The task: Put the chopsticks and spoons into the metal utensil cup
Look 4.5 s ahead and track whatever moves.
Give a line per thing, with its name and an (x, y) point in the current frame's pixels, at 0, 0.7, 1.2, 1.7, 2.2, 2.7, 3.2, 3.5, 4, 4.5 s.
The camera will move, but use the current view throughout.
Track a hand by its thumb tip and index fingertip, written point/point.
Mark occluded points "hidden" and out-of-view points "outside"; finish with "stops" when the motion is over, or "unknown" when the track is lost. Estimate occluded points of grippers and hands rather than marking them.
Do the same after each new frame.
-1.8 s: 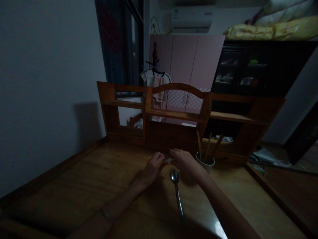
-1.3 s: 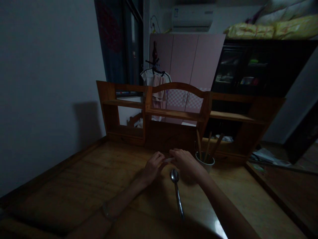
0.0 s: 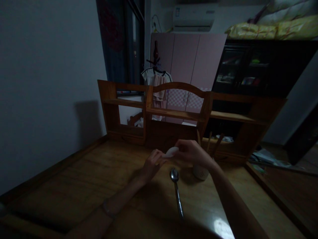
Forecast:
white soup spoon: (170, 153) (217, 144) (208, 152) (206, 154) (203, 157) stops
right hand: (176, 153)/(176, 152) (220, 142)/(219, 142) (208, 149)/(210, 151) (205, 154)/(206, 154) (201, 158)/(203, 160) (197, 153)/(202, 160) (202, 142)/(207, 150) (174, 161)/(178, 162) (176, 170)/(173, 168) (176, 168)/(173, 167)

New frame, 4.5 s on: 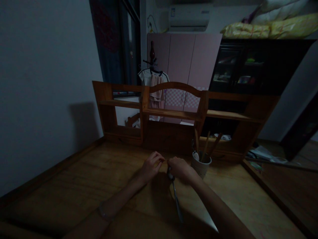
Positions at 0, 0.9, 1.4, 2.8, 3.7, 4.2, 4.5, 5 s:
long metal spoon: (174, 190) (181, 157) (174, 165) (212, 149) (209, 153) (209, 149) (207, 150) (211, 149)
right hand: (174, 168)/(170, 167) (186, 148)/(180, 144) (174, 167)/(178, 168) (222, 139)/(221, 142) (214, 146)/(212, 149) (214, 139)/(213, 143) (211, 142)/(212, 147) (217, 140)/(216, 145)

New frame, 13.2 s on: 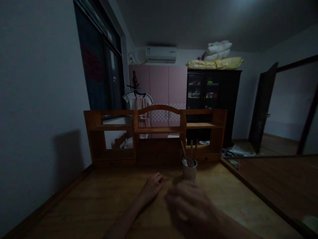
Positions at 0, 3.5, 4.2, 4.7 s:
metal utensil cup: (189, 171) (187, 165) stops
bunch of wooden chopsticks: (190, 151) (177, 148) (173, 149) (168, 155)
right hand: (184, 187)/(178, 185) (185, 179)/(183, 159) (189, 176)/(189, 156) (193, 173)/(188, 159)

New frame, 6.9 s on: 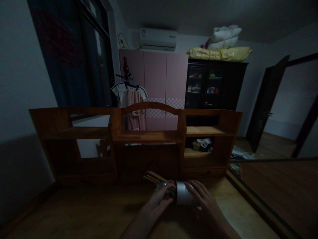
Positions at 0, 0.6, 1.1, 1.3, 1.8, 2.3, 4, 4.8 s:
long metal spoon: (163, 187) (164, 188) (162, 188) (161, 187) (165, 188) (166, 187) hidden (161, 180)
left hand: (174, 184)/(172, 182) (175, 187)/(172, 180) (172, 181)/(171, 180) (170, 177)/(172, 183) (176, 191)/(172, 185) (175, 188)/(174, 181) unknown
right hand: (196, 202)/(187, 184) (193, 204)/(187, 184) (190, 207)/(187, 184) (189, 209)/(186, 185) stops

